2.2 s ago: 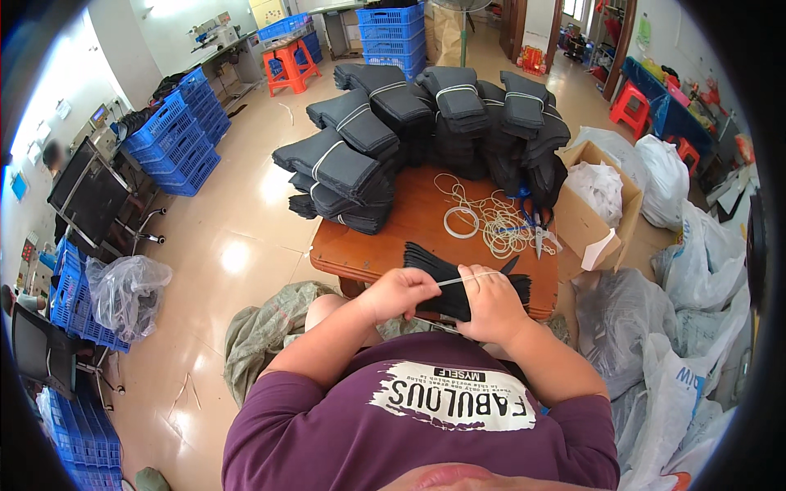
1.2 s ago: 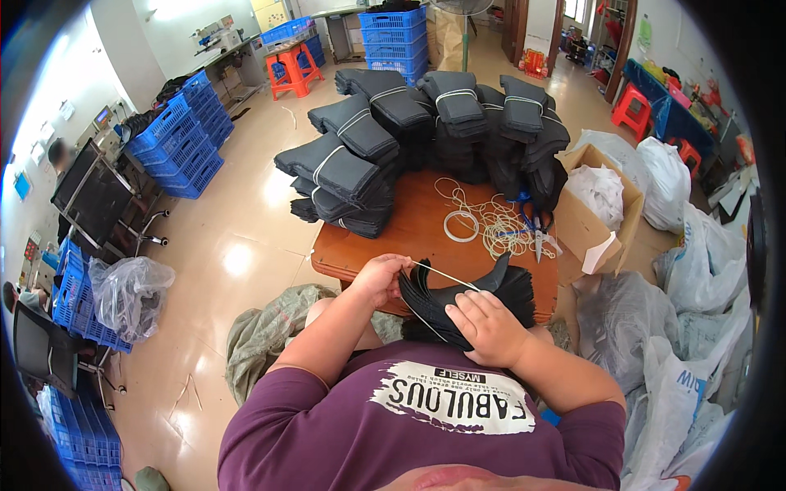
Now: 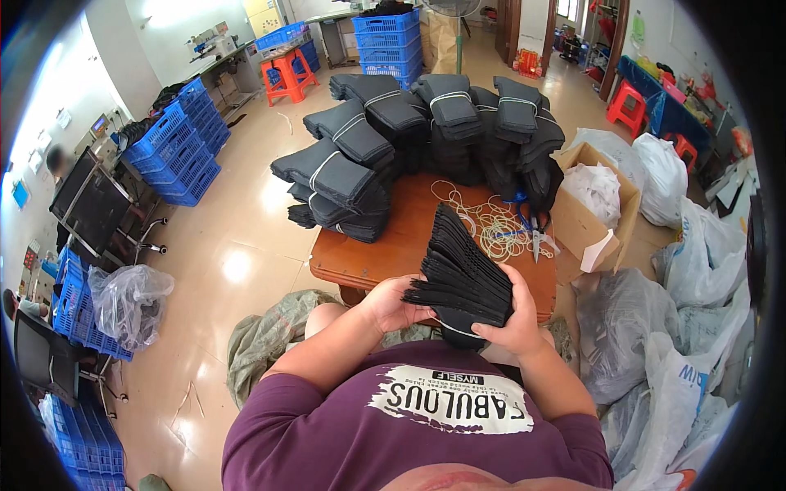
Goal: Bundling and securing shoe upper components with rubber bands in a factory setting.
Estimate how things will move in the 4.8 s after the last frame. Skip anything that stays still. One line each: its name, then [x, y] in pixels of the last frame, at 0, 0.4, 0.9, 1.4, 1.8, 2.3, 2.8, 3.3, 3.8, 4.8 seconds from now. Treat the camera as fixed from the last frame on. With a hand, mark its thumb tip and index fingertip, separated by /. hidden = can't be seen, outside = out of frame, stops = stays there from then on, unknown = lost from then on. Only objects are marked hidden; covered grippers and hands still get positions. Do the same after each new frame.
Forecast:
black shoe upper bundle: [464, 285] [472, 276] [491, 269] [494, 276] [457, 280] [448, 292] [449, 286] [390, 225] [331, 63] [343, 109]
white rubber band: [457, 330] [466, 321] [474, 313] [482, 319] [468, 332] [449, 318] [450, 310] [414, 244] [325, 43] [332, 99]
left hand: [422, 279]/[436, 280] [425, 287]/[441, 280] [433, 298]/[447, 300] [422, 295]/[449, 287] [449, 329]/[460, 272] [440, 324]/[446, 278] [445, 311]/[434, 264] [387, 247]/[373, 207] [302, 50]/[335, 55] [321, 97]/[305, 107]
right hand: [475, 330]/[498, 265] [489, 309]/[507, 241] [521, 289]/[525, 232] [523, 299]/[530, 240] [482, 310]/[496, 240] [456, 316]/[492, 266] [454, 315]/[477, 272] [451, 327]/[449, 292] [482, 291]/[488, 272] [482, 292]/[487, 272]

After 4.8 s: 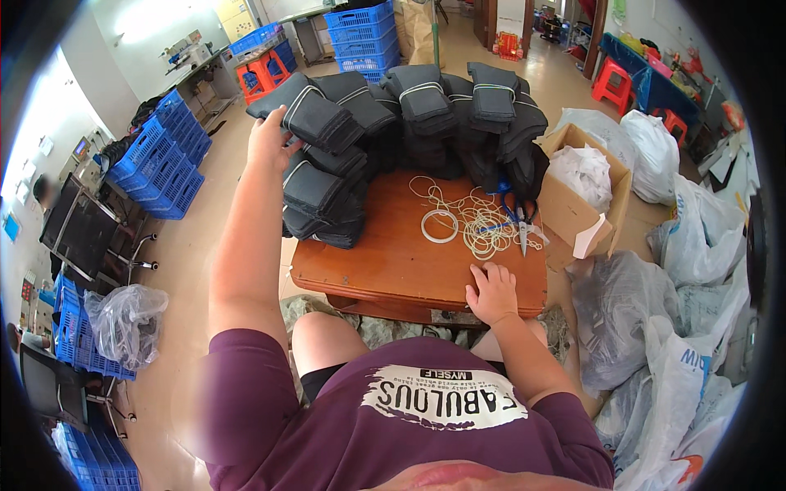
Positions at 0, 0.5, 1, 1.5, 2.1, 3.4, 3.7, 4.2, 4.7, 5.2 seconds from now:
black shoe upper bundle: [309, 113] [313, 114] [313, 114] [313, 114] [313, 114] [313, 114] [313, 114] [316, 112] [180, 224] [293, 406]
white rubber band: [297, 104] [300, 105] [300, 105] [300, 105] [300, 105] [300, 105] [300, 105] [231, 144] [164, 199] [281, 393]
left hand: [284, 104]/[272, 115] [268, 137]/[252, 126] [247, 179]/[238, 162] [350, 353]/[354, 341] [317, 342]/[310, 330] [297, 282]/[283, 260] [305, 107]/[265, 98] [306, 102]/[268, 98] [156, 236]/[156, 204] [276, 397]/[272, 389]
right hand: [470, 289]/[475, 268] [471, 288]/[475, 266] [472, 290]/[477, 269] [479, 288]/[480, 269] [489, 285]/[488, 266] unknown

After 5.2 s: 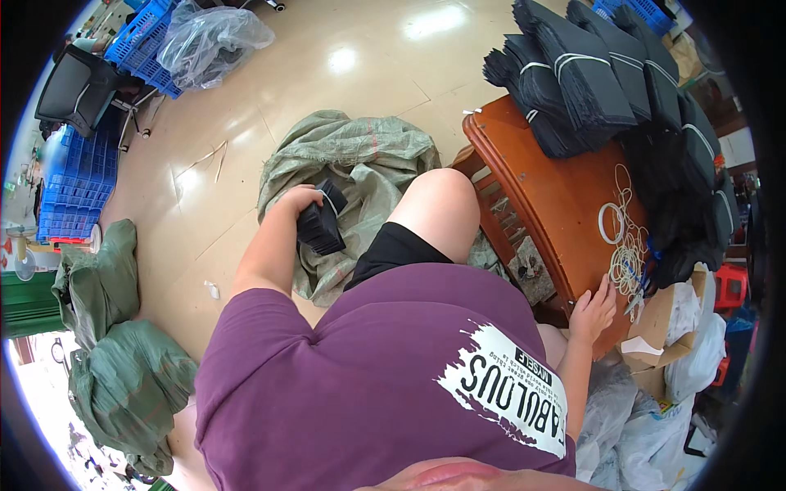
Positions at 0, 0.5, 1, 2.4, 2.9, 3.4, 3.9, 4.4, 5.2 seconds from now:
black shoe upper bundle: [322, 218] [322, 199] stops
black shoe upper bundle: [582, 74] [582, 74] [582, 74] [397, 81] [338, 233] [356, 190] [352, 143] [371, 162] [371, 162]
left hand: [319, 201]/[319, 188] [305, 181]/[303, 179] [501, 92]/[525, 59] [380, 89]/[399, 88] [334, 229]/[310, 216] [356, 213]/[353, 186] [364, 167]/[345, 145] [371, 201]/[373, 190] [633, 87]/[591, 21]
right hand: [589, 295]/[607, 276] [593, 294]/[608, 276] [586, 278]/[603, 272] [583, 273]/[596, 268] [591, 276]/[603, 272] [597, 282]/[608, 278] [598, 287]/[608, 282] [592, 283]/[604, 277] [582, 273]/[595, 269]

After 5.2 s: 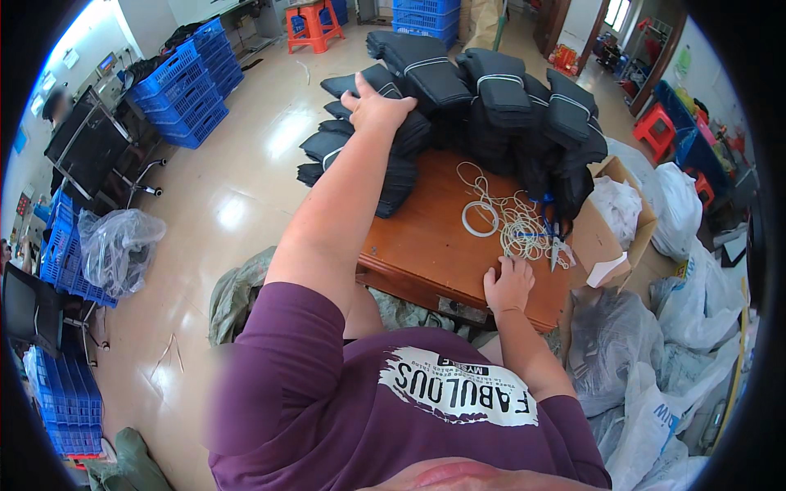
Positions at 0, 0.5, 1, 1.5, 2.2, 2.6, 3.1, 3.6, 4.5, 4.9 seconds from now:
black shoe upper bundle: [383, 96] [282, 128] [240, 308] [267, 344] hidden hidden [269, 345] [269, 345] [269, 345] hidden
black shoe upper bundle: [424, 68] [424, 68] [424, 68] [424, 68] [424, 68] [428, 58] [292, 153] [298, 400] [306, 352] hidden
left hand: [412, 100]/[351, 77] [264, 144]/[272, 108] [238, 327]/[223, 298] [289, 347]/[285, 341] [410, 52]/[376, 66] [434, 61]/[380, 39] [280, 150]/[256, 106] [292, 392]/[270, 369] [298, 346]/[295, 345] [307, 191]/[309, 176]

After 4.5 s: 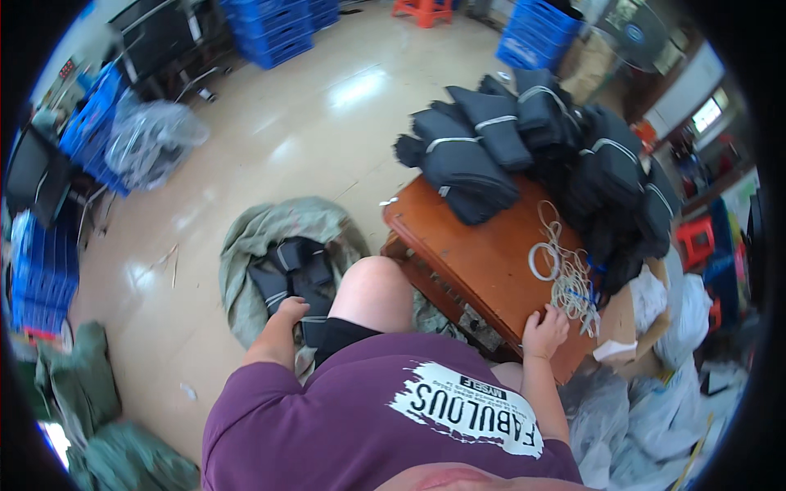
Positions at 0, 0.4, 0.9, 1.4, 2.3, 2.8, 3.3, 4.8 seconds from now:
black shoe upper bundle: [542, 104] [542, 104] [555, 105] [540, 95] [263, 273] [284, 287] [297, 302] [329, 313]
black shoe upper bundle: [495, 125] [495, 125] [495, 125] [495, 125] [495, 125] [495, 125] [495, 125] [371, 103]
left hand: [308, 303]/[303, 301] [405, 163]/[414, 149] [574, 132]/[544, 81] [545, 95]/[515, 66] [245, 257]/[267, 252] [289, 304]/[260, 296] [299, 318]/[276, 315] [365, 110]/[360, 61]

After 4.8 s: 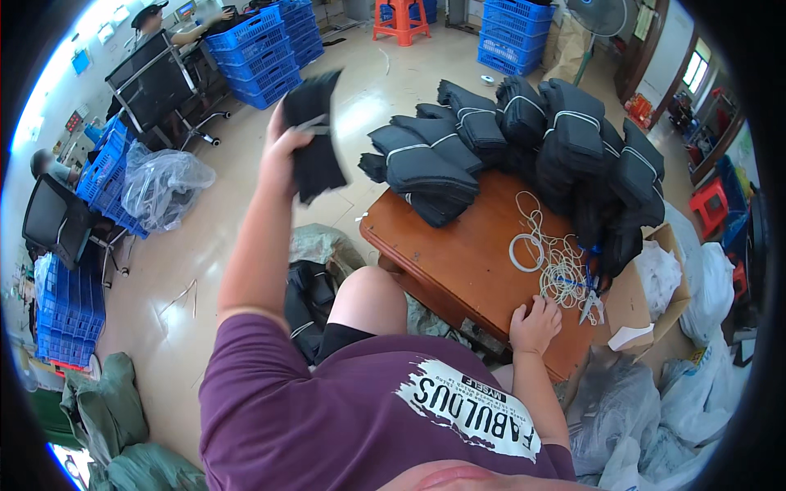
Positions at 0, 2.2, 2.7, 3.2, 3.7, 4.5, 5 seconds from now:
black shoe upper bundle: [313, 135] [297, 325] stops
black shoe upper bundle: [418, 162] [418, 162] [418, 162] [418, 162] [354, 115] [261, 329] [289, 281]
green woven sack: [319, 264] [317, 322] [292, 312] stops
left hand: [306, 142]/[300, 101] [261, 411]/[263, 414] [253, 343]/[233, 336] [400, 204]/[433, 176] [349, 150]/[330, 115] [268, 349]/[250, 342] [277, 286]/[276, 278]
right hand: [523, 310]/[536, 299] [572, 306]/[582, 297] [544, 307]/[553, 297] [529, 309]/[541, 299] [524, 309]/[535, 299] [545, 304]/[554, 294] [535, 310]/[546, 299]

